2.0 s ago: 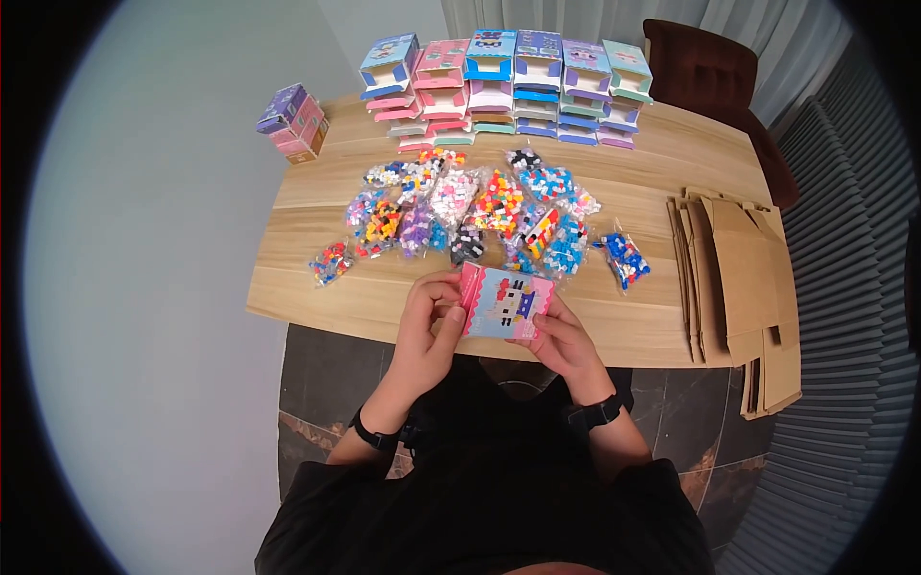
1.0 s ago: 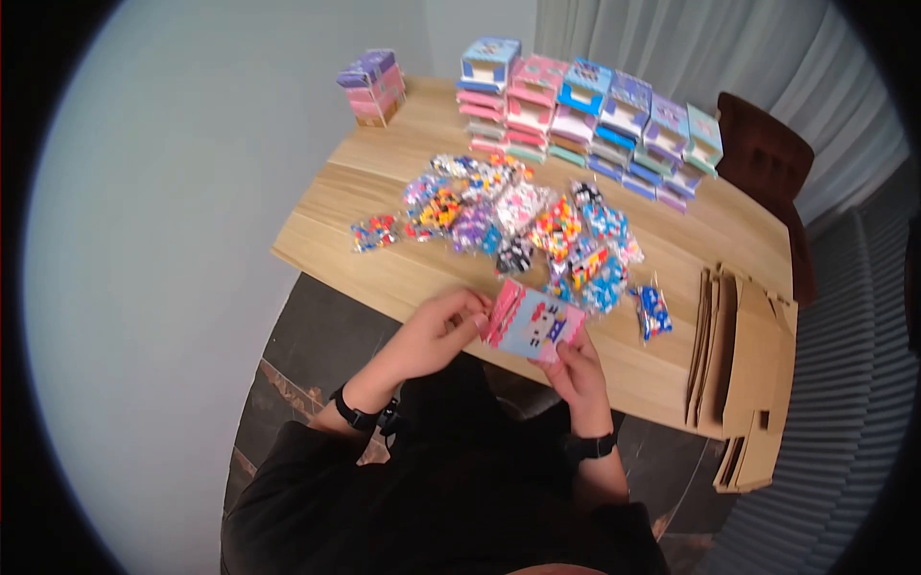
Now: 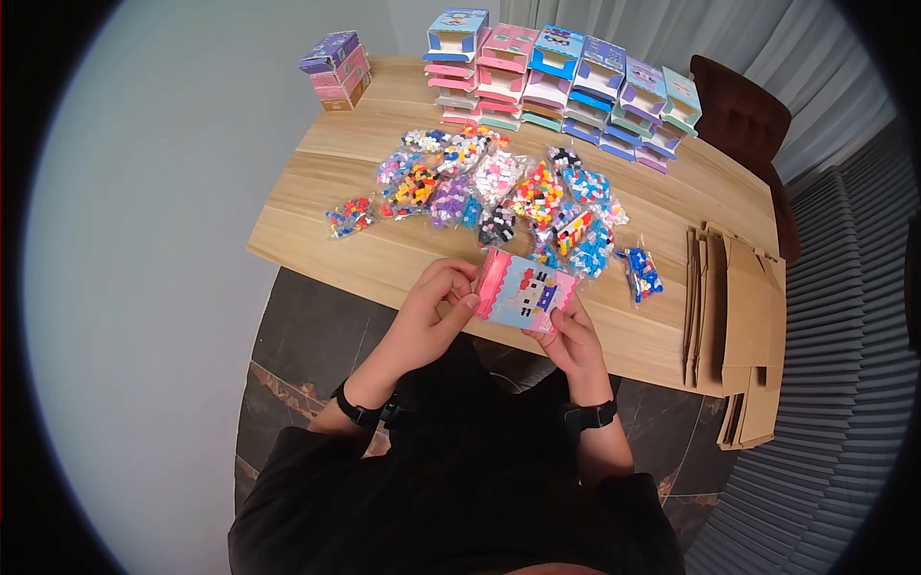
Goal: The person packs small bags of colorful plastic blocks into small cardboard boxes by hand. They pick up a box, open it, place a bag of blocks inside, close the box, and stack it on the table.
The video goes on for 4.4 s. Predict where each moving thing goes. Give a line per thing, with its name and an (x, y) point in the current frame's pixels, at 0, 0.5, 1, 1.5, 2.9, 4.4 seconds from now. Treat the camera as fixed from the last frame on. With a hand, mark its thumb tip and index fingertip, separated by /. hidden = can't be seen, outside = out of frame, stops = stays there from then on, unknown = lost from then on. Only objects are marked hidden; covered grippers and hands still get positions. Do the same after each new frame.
pink and blue box with kitty picture: (524, 292) (525, 296) (517, 303) (400, 168) (398, 88) (376, 89)
left hand: (476, 302)/(469, 299) (486, 308)/(481, 300) (478, 315)/(461, 308) (369, 172)/(376, 176) (394, 108)/(395, 93) (480, 43)/(442, 21)
right hand: (556, 311)/(545, 274) (554, 311)/(543, 274) (539, 330)/(540, 277) (562, 308)/(538, 282) (557, 306)/(535, 290) (558, 314)/(538, 297)

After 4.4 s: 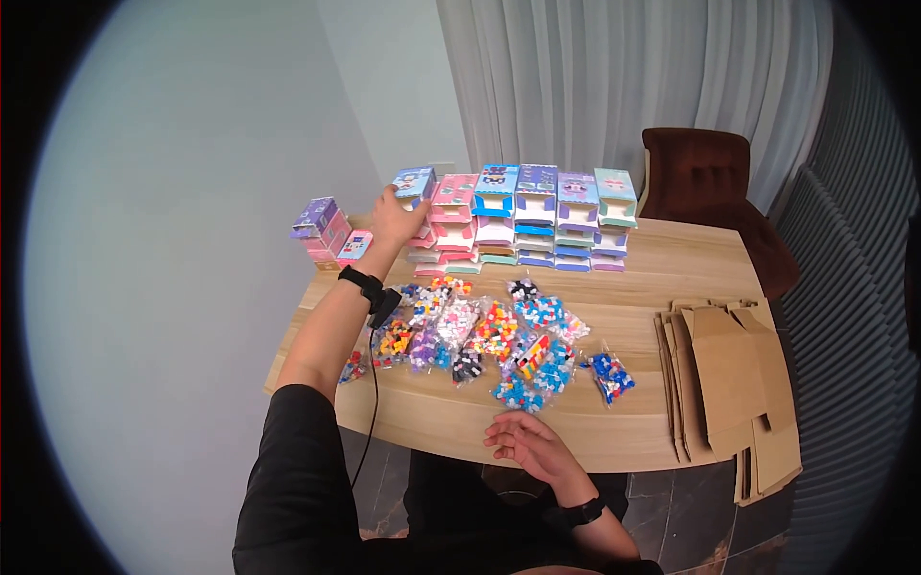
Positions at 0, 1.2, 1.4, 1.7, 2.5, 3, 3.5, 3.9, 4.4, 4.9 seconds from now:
light blue cartoon box: (413, 187) (467, 444) (476, 433) (516, 423) (501, 422) (490, 414) stops
bag of purple and white blocks: (423, 346) (423, 346) (423, 346) (423, 346) (410, 353) (395, 366) (415, 398) (427, 401) hidden hidden
left hand: (425, 203)/(393, 187) (441, 481)/(450, 439) (431, 464)/(425, 425) (409, 396)/(402, 367) (395, 361)/(397, 344) (360, 371)/(363, 355) (382, 400)/(383, 384) (403, 407)/(401, 388) (444, 426)/(445, 393) (428, 413)/(430, 396)
right hand: (518, 431)/(499, 420) (507, 430)/(496, 407) (519, 423)/(503, 401) (541, 411)/(515, 400) (535, 413)/(514, 398) (522, 422)/(512, 395) (517, 430)/(512, 397) stops

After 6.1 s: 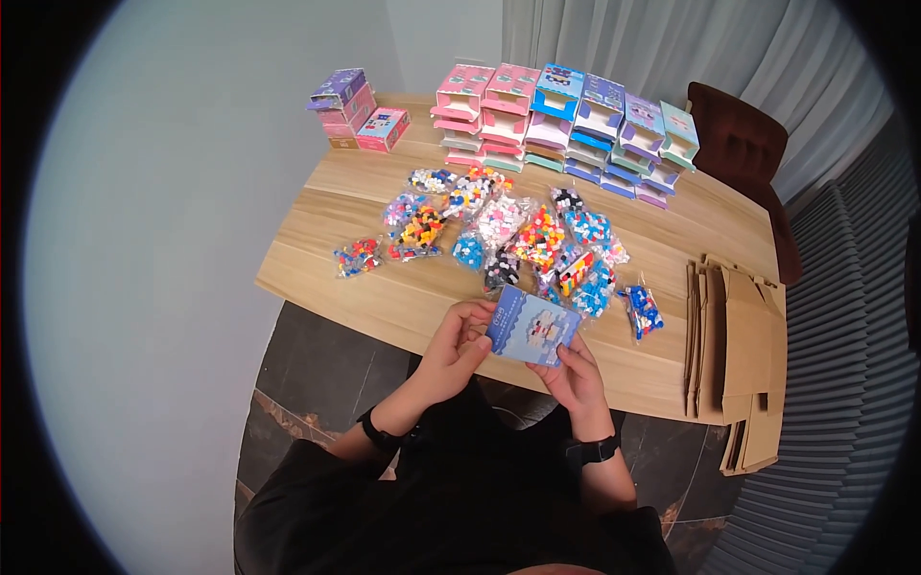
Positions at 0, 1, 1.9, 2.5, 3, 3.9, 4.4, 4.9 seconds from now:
light blue cartoon box: (531, 326) (384, 145) (380, 117) stops
pink box with teal pictures: (463, 86) (463, 86) (463, 86) (463, 86) (465, 86) (453, 241) (492, 360) (511, 343)
left hand: (487, 340)/(488, 313) (363, 159)/(368, 164) (369, 118)/(367, 126) (374, 123)/(374, 126) (452, 101)/(438, 80) (412, 228)/(420, 215) (468, 345)/(468, 324) (361, 282)/(351, 249)
right hand: (563, 347)/(551, 315) (567, 349)/(548, 327) (560, 349)/(544, 333) (560, 349)/(542, 333) (564, 351)/(545, 335) (566, 351)/(543, 329) (529, 367)/(523, 328) (551, 351)/(533, 324)

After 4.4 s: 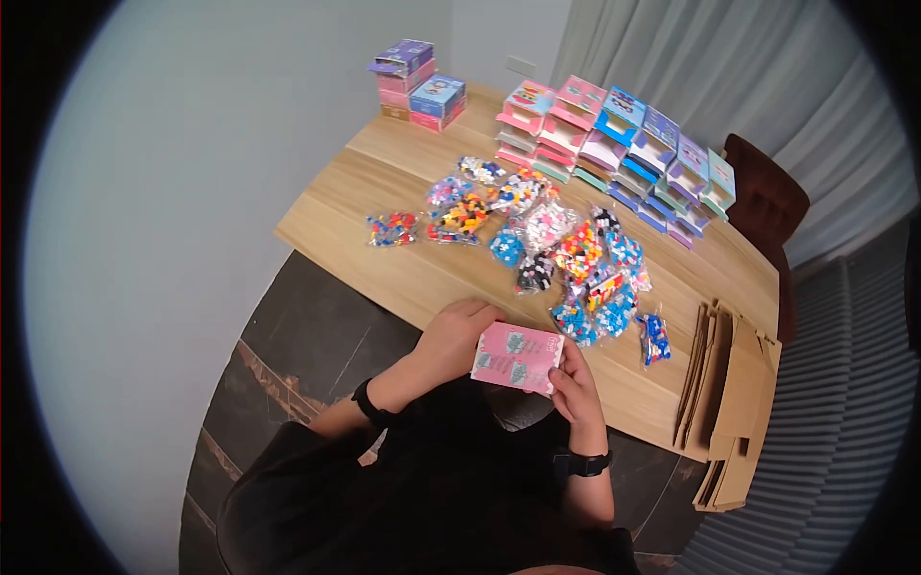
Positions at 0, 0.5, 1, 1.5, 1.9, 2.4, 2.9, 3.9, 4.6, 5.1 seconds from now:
pink box with teal pictures: (517, 358) (540, 345) (538, 343) (548, 337) (547, 337) (539, 341) (558, 341) (550, 350) (546, 352) (531, 356)
small bag of red, blue and orange blocks: (391, 229) (391, 229) (384, 249) (470, 260) (515, 299) (515, 320) hidden hidden hidden hidden
left hand: (498, 339)/(502, 319) (396, 254)/(394, 219) (385, 263)/(373, 239) (463, 284)/(464, 245) (497, 324)/(516, 301) (508, 355)/(530, 334) (513, 355)/(533, 319) (523, 383)/(526, 370) (515, 332)/(529, 319) (511, 329)/(523, 310)
right hand: (550, 372)/(548, 333) (574, 360)/(559, 331) (572, 359)/(557, 330) (585, 355)/(568, 330) (585, 357)/(570, 330) (578, 359)/(568, 328) (593, 356)/(571, 330) (580, 361)/(568, 328) (575, 364)/(565, 331) (564, 372)/(558, 332)

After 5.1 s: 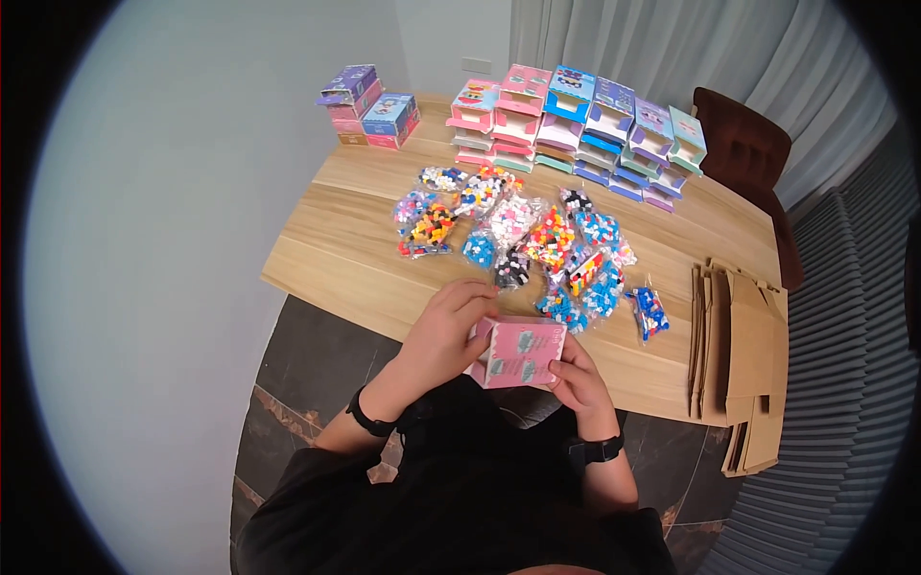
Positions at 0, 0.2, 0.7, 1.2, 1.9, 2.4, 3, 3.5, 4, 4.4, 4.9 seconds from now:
pink box with teal pictures: (521, 352) (533, 338) (532, 338) (533, 339) (519, 354) (495, 365) (384, 103) (392, 98) (395, 95) (386, 99) (386, 99)
left hand: (486, 331)/(493, 311) (471, 309)/(475, 291) (483, 327)/(478, 300) (494, 330)/(494, 328) (490, 385)/(482, 344) (466, 403)/(461, 372) (386, 123)/(364, 118) (394, 110)/(375, 100) (396, 116)/(388, 94) (455, 108)/(446, 83) (440, 104)/(440, 93)
right hand: (551, 364)/(540, 324) (563, 354)/(552, 319) (564, 351)/(554, 315) (561, 354)/(553, 317) (555, 359)/(546, 321) (547, 366)/(530, 328) (552, 365)/(536, 342) stops

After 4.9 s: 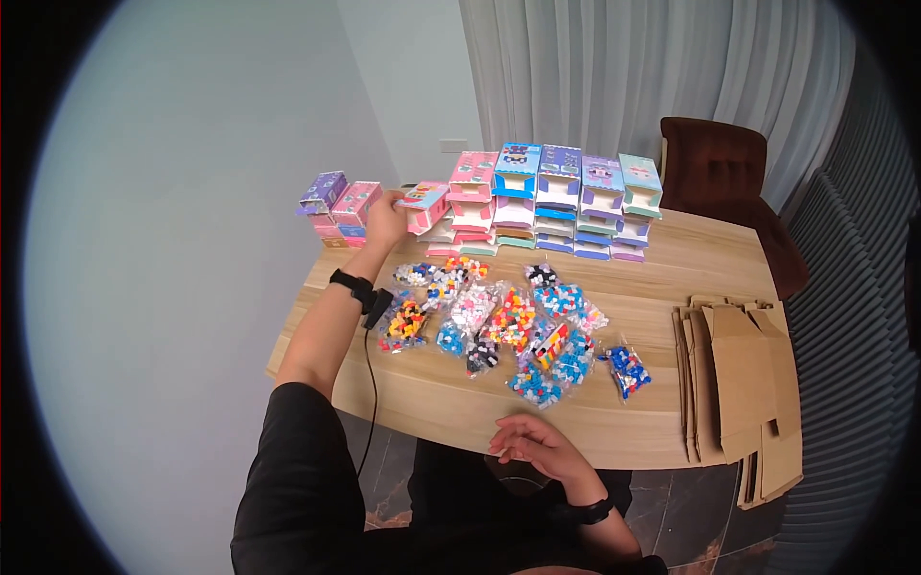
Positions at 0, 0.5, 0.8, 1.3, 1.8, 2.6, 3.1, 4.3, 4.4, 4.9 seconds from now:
pink and blue box with red-hatted duck picture: (423, 206) (447, 412) (481, 466) (528, 430) (529, 425) (526, 431) (521, 427) (512, 422) (512, 423) (506, 428)
bag of white and pink blocks: (473, 309) (473, 309) (473, 309) (473, 309) (456, 311) (439, 319) (441, 334) (436, 420) (436, 422) (434, 432)
left hand: (399, 205)/(399, 194) (401, 402)/(412, 386) (438, 452)/(453, 444) (466, 341)/(451, 305) (451, 332)/(439, 301) (412, 321)/(442, 321) (406, 336)/(440, 336) (404, 443)/(425, 424) (405, 445)/(426, 427) (401, 455)/(424, 438)
right hand: (516, 443)/(499, 423) (522, 432)/(498, 406) (508, 441)/(496, 412) (550, 408)/(527, 393) (556, 400)/(527, 389) (553, 402)/(524, 391) (550, 403)/(524, 390) (549, 407)/(525, 395) (548, 407)/(524, 394) (543, 410)/(518, 399)

